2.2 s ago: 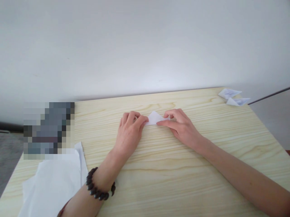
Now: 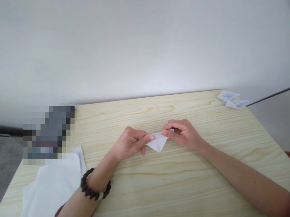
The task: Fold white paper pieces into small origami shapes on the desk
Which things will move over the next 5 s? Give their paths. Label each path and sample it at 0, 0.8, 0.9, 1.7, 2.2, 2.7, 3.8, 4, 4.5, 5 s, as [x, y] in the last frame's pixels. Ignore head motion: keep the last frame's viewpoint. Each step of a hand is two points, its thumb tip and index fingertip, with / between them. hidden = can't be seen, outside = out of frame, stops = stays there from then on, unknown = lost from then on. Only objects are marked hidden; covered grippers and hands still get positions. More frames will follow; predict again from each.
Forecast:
small folded white origami paper: [158, 141] [158, 136] [159, 135] [160, 142] [160, 137] [159, 135] [156, 128] [157, 126] [152, 132] [148, 120]
left hand: [154, 136]/[145, 153] [150, 133]/[139, 149] [150, 134]/[138, 150] [156, 137]/[142, 149] [154, 135]/[150, 142] [153, 132]/[158, 129] [155, 135]/[155, 145] [154, 135]/[157, 143] [149, 130]/[145, 133] [143, 123]/[144, 121]
right hand: [162, 132]/[163, 136] [165, 128]/[159, 127] [166, 127]/[159, 127] [163, 133]/[163, 139] [166, 127]/[161, 131] [168, 123]/[161, 126] [168, 124]/[172, 137] [169, 121]/[173, 135] [165, 124]/[172, 137] [156, 116]/[157, 126]

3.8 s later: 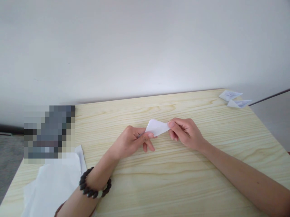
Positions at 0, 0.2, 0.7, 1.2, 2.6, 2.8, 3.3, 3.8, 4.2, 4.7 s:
small folded white origami paper: [156, 128] [157, 126] [153, 132] [148, 120] [150, 122] [149, 122] [151, 117] [150, 116] [144, 127] [139, 135]
left hand: [155, 135]/[155, 145] [154, 135]/[157, 143] [149, 130]/[145, 133] [144, 123]/[144, 121] [145, 127]/[149, 126] [145, 126]/[148, 127] [142, 124]/[148, 118] [143, 123]/[145, 117] [149, 128]/[150, 129] [147, 127]/[150, 130]
right hand: [168, 124]/[173, 137] [170, 121]/[174, 135] [166, 124]/[173, 136] [156, 116]/[158, 126] [153, 126]/[151, 126] [153, 126]/[152, 125] [158, 121]/[155, 121] [163, 117]/[161, 115] [155, 124]/[155, 119] [156, 132]/[149, 133]

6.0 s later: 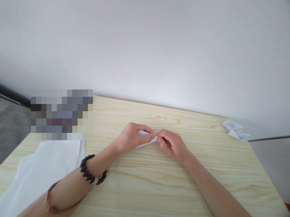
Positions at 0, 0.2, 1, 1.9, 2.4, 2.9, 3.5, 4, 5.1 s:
small folded white origami paper: [146, 138] [146, 138] [158, 120] [159, 132] [158, 130] [158, 130] [160, 129] stops
left hand: [154, 136]/[154, 138] [153, 134]/[153, 135] [152, 127]/[151, 119] [152, 127]/[148, 125] [153, 129]/[150, 124] [154, 130]/[152, 131] [152, 129]/[151, 129] [151, 128]/[149, 130] [153, 132]/[153, 132]
right hand: [159, 139]/[159, 144] [160, 138]/[159, 144] [171, 125]/[169, 130] [161, 135]/[160, 134] [163, 135]/[161, 134] [164, 134]/[161, 133] [164, 132]/[164, 130] [163, 130]/[165, 127] [162, 131]/[163, 130]

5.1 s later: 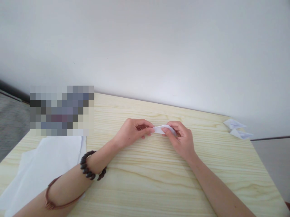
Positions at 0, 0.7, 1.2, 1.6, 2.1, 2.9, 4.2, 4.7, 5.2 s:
small folded white origami paper: [162, 129] [160, 131] [160, 124] [159, 124] [160, 128] [160, 127] [160, 130] [156, 133] [157, 129]
left hand: [154, 130]/[154, 130] [154, 132]/[154, 135] [152, 126]/[150, 132] [153, 128]/[151, 132] [156, 134]/[155, 128] [158, 135]/[158, 123] [160, 131]/[160, 120] [158, 132]/[159, 124] [156, 131]/[159, 118]
right hand: [163, 129]/[164, 128] [161, 131]/[162, 130] [175, 125]/[164, 121] [167, 125]/[162, 130] [166, 126]/[164, 133] [161, 135]/[163, 139] [165, 129]/[165, 129] [163, 132]/[159, 128] [166, 132]/[159, 126]

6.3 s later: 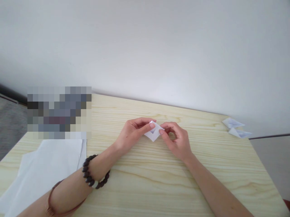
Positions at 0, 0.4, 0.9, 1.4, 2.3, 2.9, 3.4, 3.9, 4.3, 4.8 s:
small folded white origami paper: [153, 131] [153, 133] [158, 125] [158, 132] [160, 139] [156, 133] [154, 141] [156, 130] [161, 128] [159, 130]
left hand: [156, 125]/[156, 123] [156, 125]/[156, 126] [160, 135]/[160, 126] [160, 130]/[160, 140] [161, 142]/[158, 147] [158, 129]/[154, 141] [158, 130]/[155, 137] [161, 139]/[158, 136] [158, 140]/[159, 124] [153, 135]/[159, 130]
right hand: [161, 131]/[160, 129] [158, 134]/[159, 139] [163, 129]/[164, 136] [164, 130]/[169, 141] [163, 130]/[168, 141] [161, 133]/[167, 143] [158, 137]/[169, 146] [163, 129]/[169, 141] [167, 125]/[171, 138] [164, 127]/[171, 138]

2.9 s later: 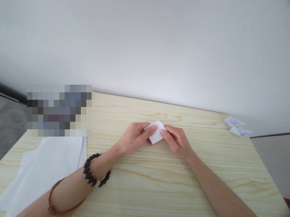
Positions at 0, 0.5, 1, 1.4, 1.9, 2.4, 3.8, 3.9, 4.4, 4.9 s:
small folded white origami paper: [156, 132] [154, 140] [157, 129] [161, 127] [159, 129] [155, 127] [155, 132] stops
left hand: [159, 128]/[155, 140] [158, 129]/[156, 136] [161, 138]/[159, 135] [158, 139]/[159, 123] [153, 134]/[160, 129] [149, 129]/[152, 128] [149, 128]/[151, 127] stops
right hand: [162, 132]/[168, 142] [159, 136]/[169, 145] [163, 128]/[169, 140] [167, 124]/[172, 137] [164, 126]/[171, 137] [163, 133]/[158, 127] [159, 126]/[159, 125] [159, 126]/[160, 125] [160, 126]/[160, 126] [160, 126]/[159, 128]

